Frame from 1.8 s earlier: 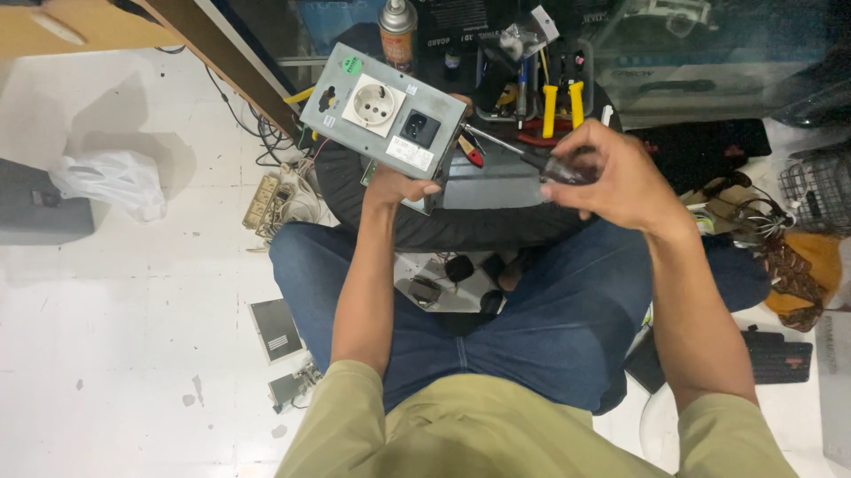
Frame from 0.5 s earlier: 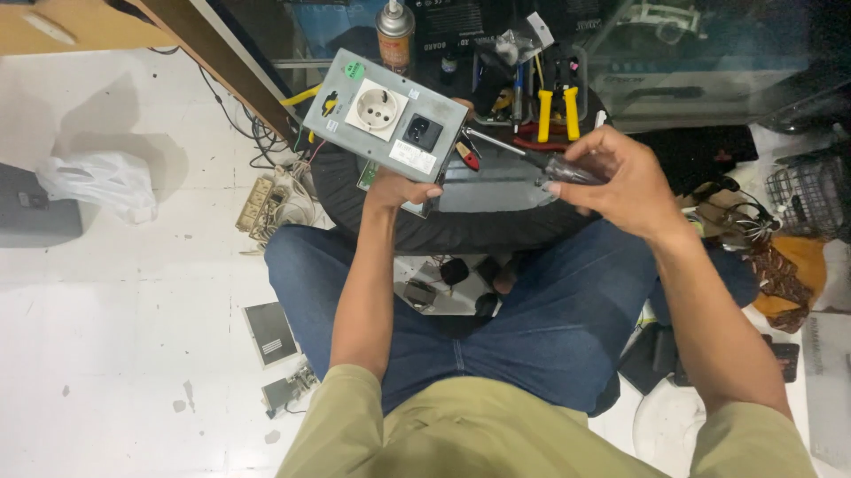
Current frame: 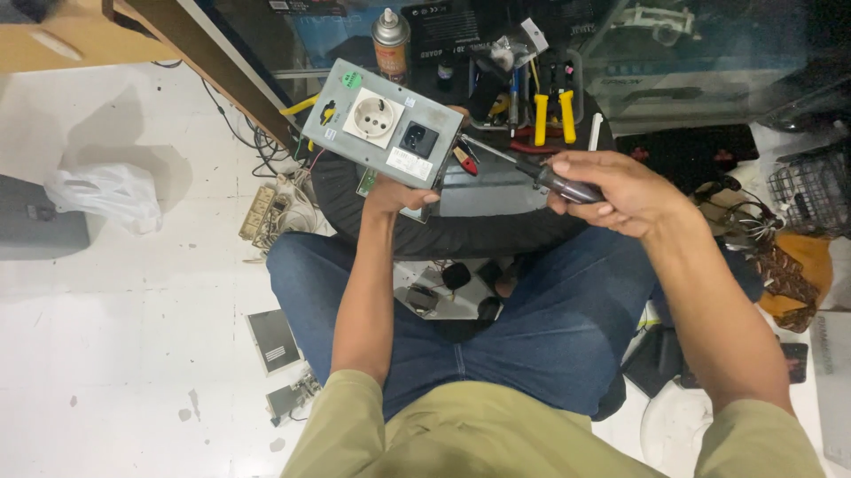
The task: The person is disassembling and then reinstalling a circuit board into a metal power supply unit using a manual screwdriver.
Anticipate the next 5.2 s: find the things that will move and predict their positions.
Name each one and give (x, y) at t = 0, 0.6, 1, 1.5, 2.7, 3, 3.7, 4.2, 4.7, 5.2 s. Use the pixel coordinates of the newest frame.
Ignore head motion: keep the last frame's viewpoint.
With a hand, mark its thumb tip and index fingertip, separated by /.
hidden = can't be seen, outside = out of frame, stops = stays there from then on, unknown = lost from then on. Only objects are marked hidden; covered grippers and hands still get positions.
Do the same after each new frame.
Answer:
black-handled screwdriver: (536, 171) (530, 170) (531, 152) (531, 151) (530, 163) (527, 159) (504, 213) (502, 206) stops
right hand: (558, 167)/(546, 179) (551, 170)/(539, 160) (545, 172)/(548, 141) (553, 169)/(552, 145) (537, 164)/(520, 153) (539, 181)/(529, 159) (516, 228)/(507, 204) (513, 222)/(504, 203) (518, 225)/(504, 202) (512, 223)/(518, 197)

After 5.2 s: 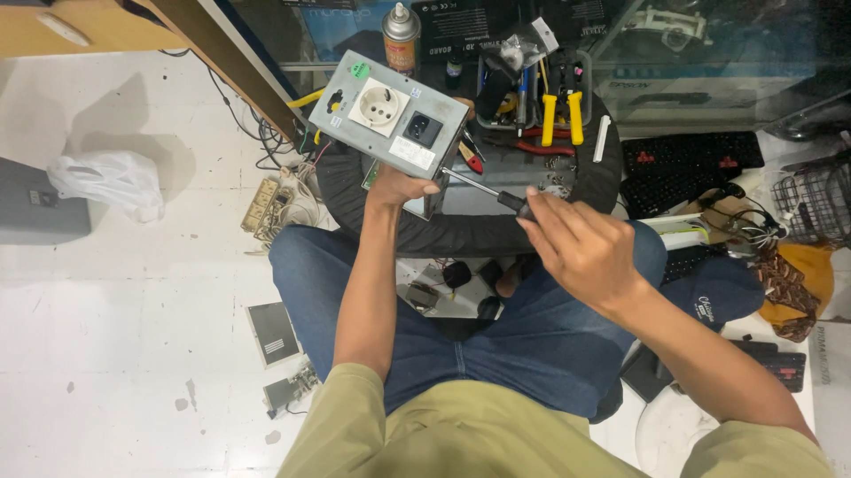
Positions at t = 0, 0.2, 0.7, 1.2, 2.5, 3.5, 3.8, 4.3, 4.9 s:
black-handled screwdriver: (512, 202) (512, 206) (511, 209) (515, 209) (515, 216) (521, 209) (513, 221) stops
right hand: (520, 221)/(527, 196) (521, 226)/(517, 199) (515, 231)/(521, 203) (531, 224)/(521, 206) (524, 246)/(528, 219) (527, 230)/(538, 204) (533, 218)/(533, 241) (520, 242)/(523, 219) (520, 239)/(530, 215)

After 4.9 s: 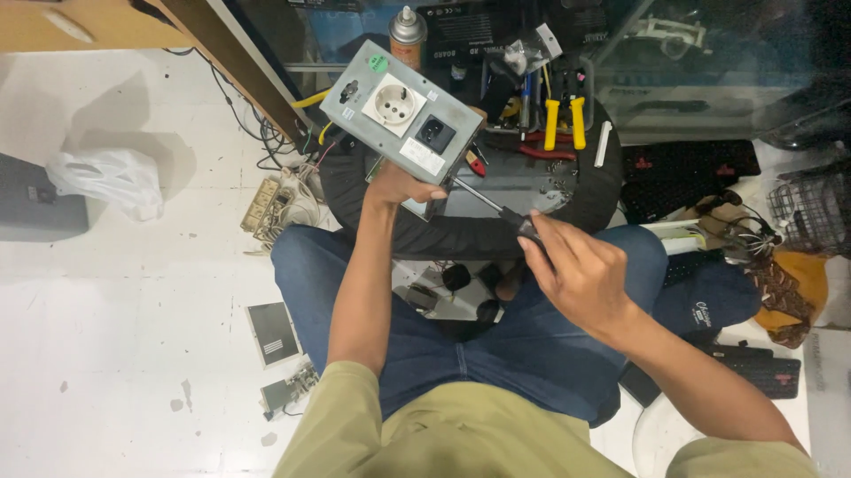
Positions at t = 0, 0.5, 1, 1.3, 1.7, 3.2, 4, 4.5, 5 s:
black-handled screwdriver: (515, 220) (512, 220) (512, 222) (513, 221) (516, 216) (515, 217) (513, 221) (525, 231) (563, 234)
left hand: (456, 193)/(445, 120) (449, 189)/(444, 122) (452, 190)/(443, 120) (451, 189)/(443, 120) (451, 192)/(444, 121) (456, 191)/(442, 117) (458, 197)/(444, 120) (440, 184)/(436, 114) (422, 172)/(424, 110)
right hand: (518, 241)/(528, 218) (530, 255)/(525, 225) (537, 226)/(523, 214) (521, 250)/(526, 225) (526, 237)/(523, 213) (529, 241)/(530, 217) (530, 245)/(528, 222) (547, 228)/(537, 254) (576, 241)/(551, 244)

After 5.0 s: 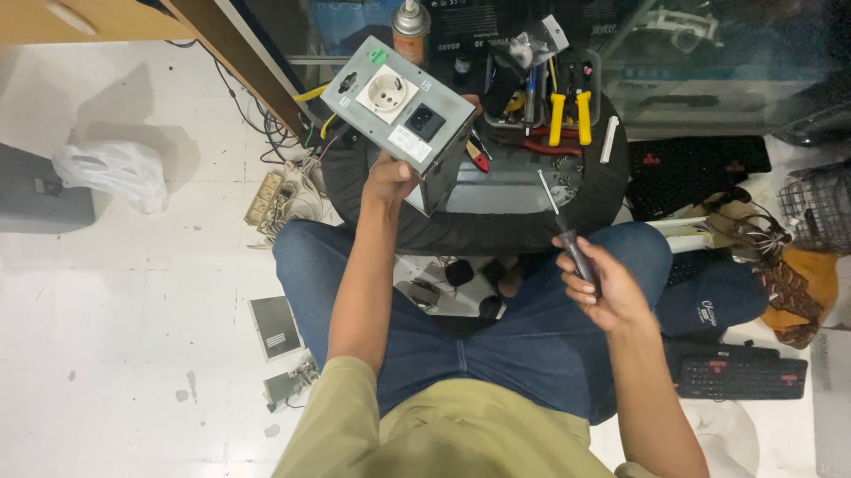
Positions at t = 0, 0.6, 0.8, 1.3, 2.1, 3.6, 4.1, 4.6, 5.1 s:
grey metal power supply chassis with sockets: (403, 117) (405, 115) (405, 115) (404, 117) (396, 186) (449, 202) (456, 198) (465, 185) (469, 181)
black-handled screwdriver: (566, 232) (557, 228) (565, 198) (527, 89) (520, 187) (599, 209) (590, 200) stops
left hand: (423, 168)/(426, 106) (429, 173)/(404, 108) (436, 181)/(391, 113) (430, 160)/(390, 128) (402, 223)/(360, 200) (315, 164)/(349, 159) (322, 167)/(353, 160) (360, 180)/(363, 144) (366, 186)/(363, 148)
right hand: (580, 240)/(554, 243) (542, 246)/(547, 237) (539, 208)/(540, 213) (479, 120)/(504, 124) (462, 228)/(485, 220) (542, 207)/(567, 213) (540, 199)/(560, 205) (541, 194)/(564, 202) (539, 195)/(562, 195)

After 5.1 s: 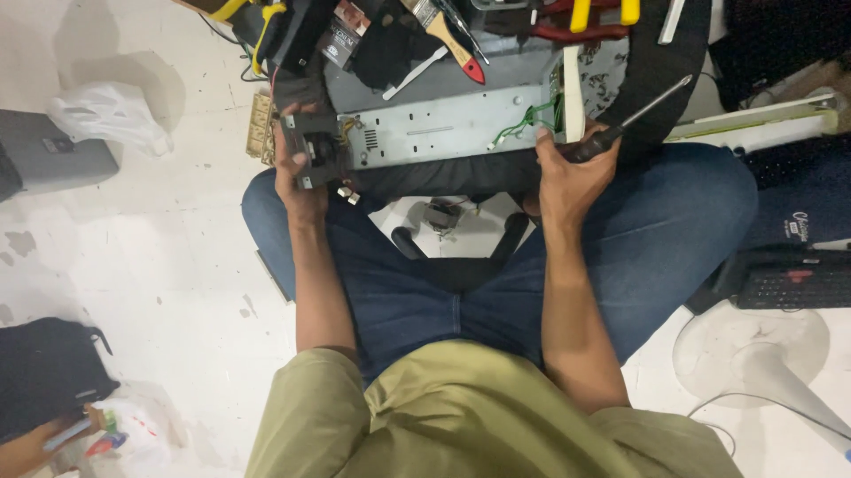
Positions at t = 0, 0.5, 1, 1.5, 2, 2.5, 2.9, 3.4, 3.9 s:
grey metal power supply chassis with sockets: (439, 127) (437, 130) (434, 136) (430, 162) (429, 234) (334, 215) (284, 192) (307, 203) (245, 263)
black-handled screwdriver: (621, 127) (623, 124) (615, 131) (642, 123) (602, 70) (512, 153) (469, 155) (454, 144) (484, 171)
left hand: (304, 157)/(293, 100) (270, 129)/(288, 91) (267, 125)/(312, 114) (270, 160)/(308, 135) (305, 268)/(322, 211) (216, 280)/(219, 251) (198, 313)/(179, 265) (244, 321)/(224, 290) (254, 302)/(240, 264)
right hand: (543, 132)/(573, 132) (542, 131)/(580, 123) (543, 151)/(583, 128) (568, 146)/(599, 134) (552, 114)/(578, 115) (452, 128)/(473, 124) (399, 118)/(436, 128) (410, 114)/(434, 121) (453, 244)/(459, 198)

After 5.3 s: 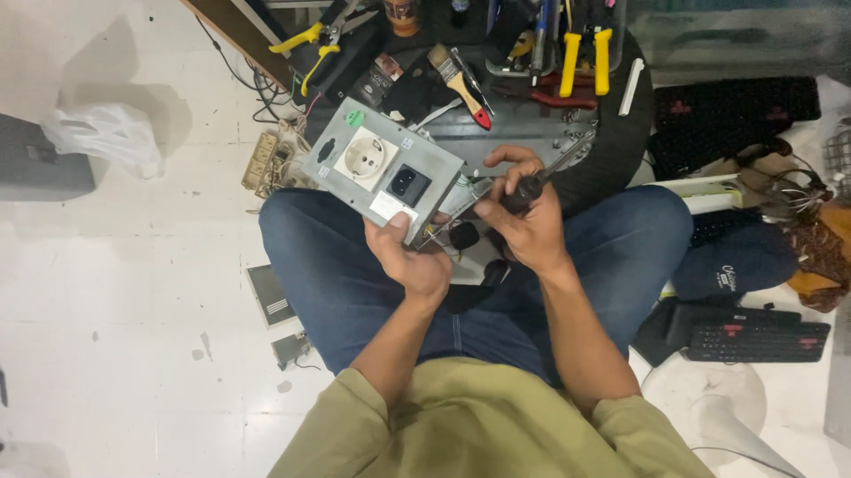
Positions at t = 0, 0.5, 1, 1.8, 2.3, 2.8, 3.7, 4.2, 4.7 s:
grey metal power supply chassis with sockets: (392, 179) (378, 184) (404, 176) (419, 197) (431, 197) (430, 192) (419, 174) (418, 149) (418, 120)
black-handled screwdriver: (543, 177) (537, 285) (535, 264) (524, 167) (528, 161) (566, 246) (531, 273) (557, 252) (516, 194)
left hand: (401, 216)/(385, 179) (389, 211)/(381, 191) (383, 185)/(397, 185) (361, 203)/(403, 227) (420, 258)/(400, 242) (465, 223)/(472, 201) (455, 185)/(468, 172) (411, 113)/(418, 101) (438, 112)/(452, 82)
right hand: (481, 199)/(511, 194) (556, 305)/(531, 265) (548, 279)/(521, 246) (479, 203)/(503, 171) (483, 195)/(509, 164) (579, 258)/(555, 220) (550, 277)/(519, 243) (572, 254)/(542, 220) (525, 196)/(499, 154)

